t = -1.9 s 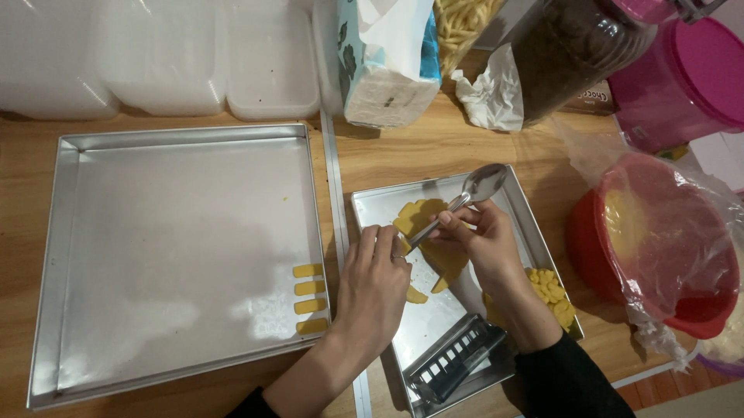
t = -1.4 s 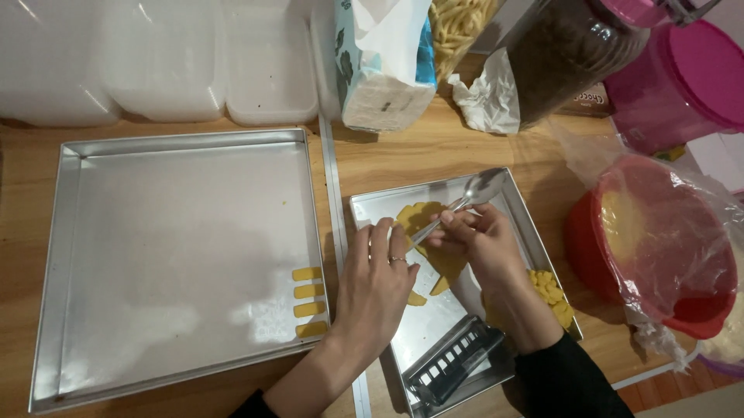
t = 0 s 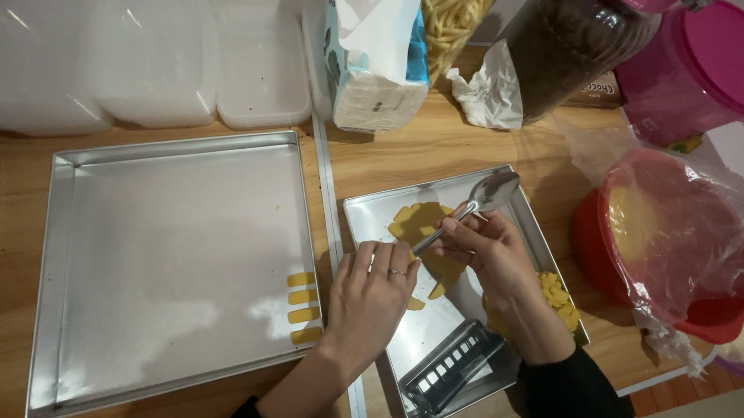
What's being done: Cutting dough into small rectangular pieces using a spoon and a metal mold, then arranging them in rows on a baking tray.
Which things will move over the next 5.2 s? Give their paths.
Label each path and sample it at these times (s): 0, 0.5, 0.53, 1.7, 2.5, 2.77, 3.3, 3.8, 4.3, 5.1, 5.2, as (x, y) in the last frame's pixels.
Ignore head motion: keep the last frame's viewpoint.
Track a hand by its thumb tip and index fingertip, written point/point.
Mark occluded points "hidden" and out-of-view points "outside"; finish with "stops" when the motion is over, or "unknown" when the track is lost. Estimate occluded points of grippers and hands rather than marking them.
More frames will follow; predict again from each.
metal spoon: (467, 211) (468, 206) (468, 205) (473, 201) (475, 197) (470, 200) (475, 201) (469, 209) stops
small rectangular yellow dough piece: (412, 257) (423, 265) (424, 266) (425, 257) (435, 262) (435, 269) (423, 257) (415, 259) stops
left hand: (418, 260)/(403, 247) (432, 278)/(413, 240) (434, 281)/(417, 242) (437, 282)/(413, 242) (435, 282)/(413, 248) (432, 283)/(416, 250) (441, 285)/(415, 241) (427, 267)/(414, 246) (425, 267)/(416, 250) (425, 267)/(410, 249) (425, 266)/(410, 251)
right hand: (446, 224)/(451, 218) (455, 213)/(454, 215) (456, 212)/(455, 216) (462, 208)/(463, 209) (463, 207)/(463, 214) (459, 209)/(457, 216) (460, 210)/(462, 212) (447, 222)/(450, 218) (449, 221)/(451, 216) (457, 214)/(457, 213) (458, 215)/(460, 216)

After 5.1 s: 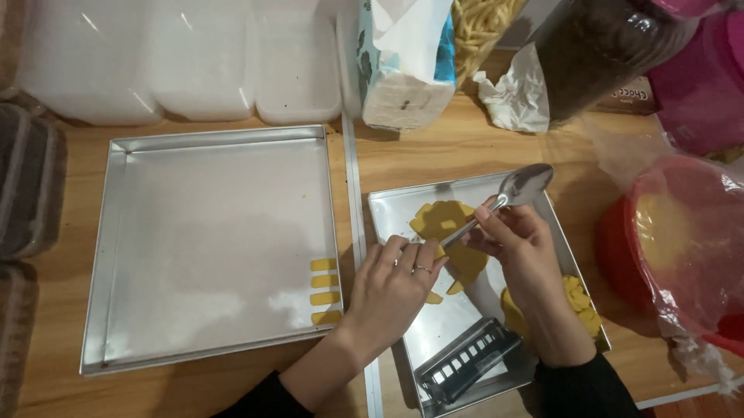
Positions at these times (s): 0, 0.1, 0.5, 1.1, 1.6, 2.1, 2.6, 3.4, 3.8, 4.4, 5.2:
metal spoon: (496, 206) (496, 206) (496, 207) (496, 207) (495, 207) (499, 206) (509, 204) (516, 202) (518, 203) (508, 207) (503, 230)
small rectangular yellow dough piece: (436, 252) (437, 252) (436, 252) (439, 253) (438, 254) (437, 251) (442, 246) (449, 246) (447, 242) (438, 250) (435, 254)
right hand: (479, 212)/(479, 211) (480, 212)/(482, 214) (479, 215)/(479, 215) (477, 218)/(476, 212) (479, 216)/(481, 212) (483, 214)/(482, 210) (496, 209)/(493, 209) (501, 205)/(499, 205) (502, 205)/(501, 202) (491, 214)/(489, 210) (528, 217)/(518, 214)

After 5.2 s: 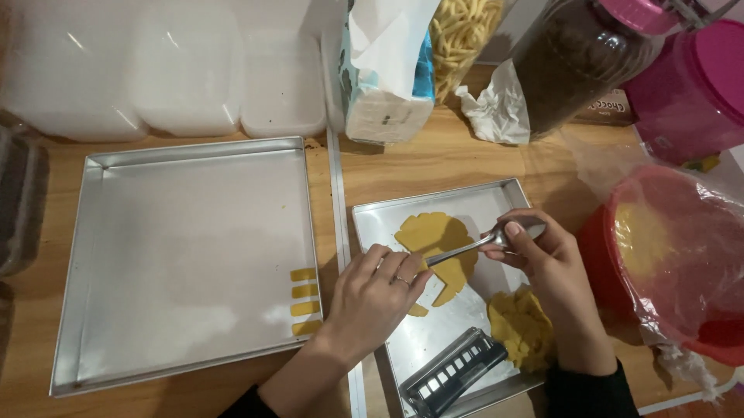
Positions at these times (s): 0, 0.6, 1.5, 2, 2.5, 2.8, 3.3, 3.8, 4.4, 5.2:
metal spoon: (486, 240) (487, 242) (510, 235) (507, 235) (505, 236) (498, 239) (488, 241) stops
small rectangular yellow dough piece: (420, 266) (423, 270) (437, 270) (436, 268) (437, 272) (431, 272) (423, 272) (421, 273) (422, 277) hidden
left hand: (430, 271)/(417, 260) (431, 275)/(424, 261) (436, 282)/(429, 260) (436, 282)/(420, 256) (440, 295)/(425, 259) (432, 286)/(424, 264) (433, 279)/(421, 264) (434, 279)/(420, 266) (435, 281)/(425, 263) (428, 277)/(420, 266)
right hand: (509, 227)/(500, 224) (510, 227)/(501, 225) (531, 213)/(527, 223) (530, 214)/(527, 221) (527, 217)/(523, 221) (519, 220)/(513, 220) (508, 226)/(500, 225) (506, 230)/(498, 227) stops

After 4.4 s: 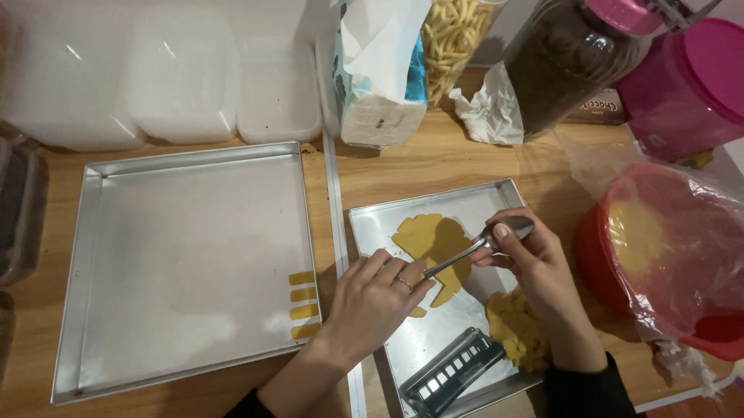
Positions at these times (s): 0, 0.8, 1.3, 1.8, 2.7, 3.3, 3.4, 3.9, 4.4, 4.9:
metal spoon: (479, 244) (480, 245) (484, 242) (489, 239) (490, 236) (490, 232) (487, 232) (490, 232) stops
small rectangular yellow dough piece: (418, 278) hidden hidden (422, 267) (426, 264) (414, 254) (400, 246) (270, 204) (287, 256) hidden
left hand: (432, 281)/(422, 264) (424, 278)/(417, 267) (429, 283)/(431, 254) (426, 278)/(428, 245) (420, 277)/(429, 247) (410, 259)/(415, 249) (406, 256)/(407, 234) (282, 209)/(291, 196) (289, 261)/(293, 258) (291, 266)/(294, 266)
right hand: (498, 231)/(489, 227) (498, 232)/(488, 228) (505, 224)/(497, 224) (510, 222)/(503, 221) (511, 221)/(504, 220) (519, 219)/(514, 218) stops

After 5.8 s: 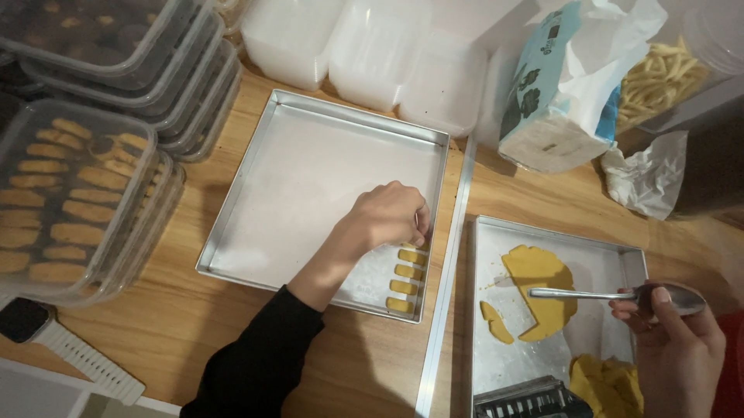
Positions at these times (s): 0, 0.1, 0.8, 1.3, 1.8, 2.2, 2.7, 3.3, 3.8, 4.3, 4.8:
metal spoon: (617, 296) (618, 296) (647, 295) outside outside outside (729, 368) (673, 370) (627, 378) (611, 366) (613, 372)
left hand: (415, 245)/(418, 241) (414, 243)/(419, 239) (425, 242)/(424, 241) (537, 228)/(523, 230) (565, 383)/(571, 369) outside/(555, 398) (547, 415)/(539, 391) (538, 399)/(533, 391) (504, 364)/(524, 365) outside (18, 299)/(5, 305)
right hand: (656, 293)/(650, 291) (657, 294)/(652, 296) (668, 294)/(663, 293) (730, 324)/outside outside outside (650, 306)/(638, 332) (615, 334)/(627, 322) (598, 333)/(617, 330) (592, 319)/(612, 319) (593, 323)/(610, 324)

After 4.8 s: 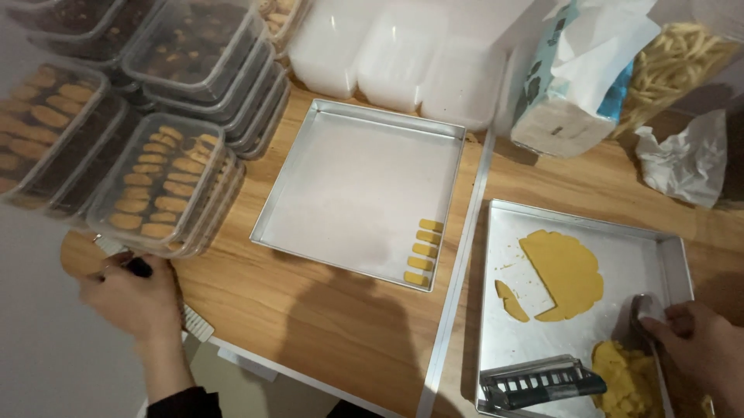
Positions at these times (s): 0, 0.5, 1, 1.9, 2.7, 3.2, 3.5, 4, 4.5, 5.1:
metal spoon: (656, 359) (654, 352) (655, 348) (650, 342) (650, 342) (650, 342) (650, 342) (650, 342) (650, 342) hidden
slotted metal dough mold: (542, 384) (542, 384) (542, 384) (542, 384) (542, 384) (542, 384) (542, 384) (537, 382) (583, 356) (567, 271)
left hand: (138, 251)/(130, 254) (138, 242)/(114, 249) outside (536, 316)/(560, 306) (519, 332)/(540, 334) (530, 308)/(543, 299) (534, 302)/(543, 292) (535, 299)/(545, 290) (514, 293)/(529, 272) (517, 283)/(534, 253)
right hand: (645, 319)/(668, 322) (646, 319)/(668, 320) (655, 309)/(681, 311) (656, 291)/(676, 290) (656, 286)/(655, 290) (638, 408)/(602, 357) (615, 405)/(579, 355) (589, 385)/(558, 366) (644, 361)/(629, 335) (610, 292)/(600, 257)

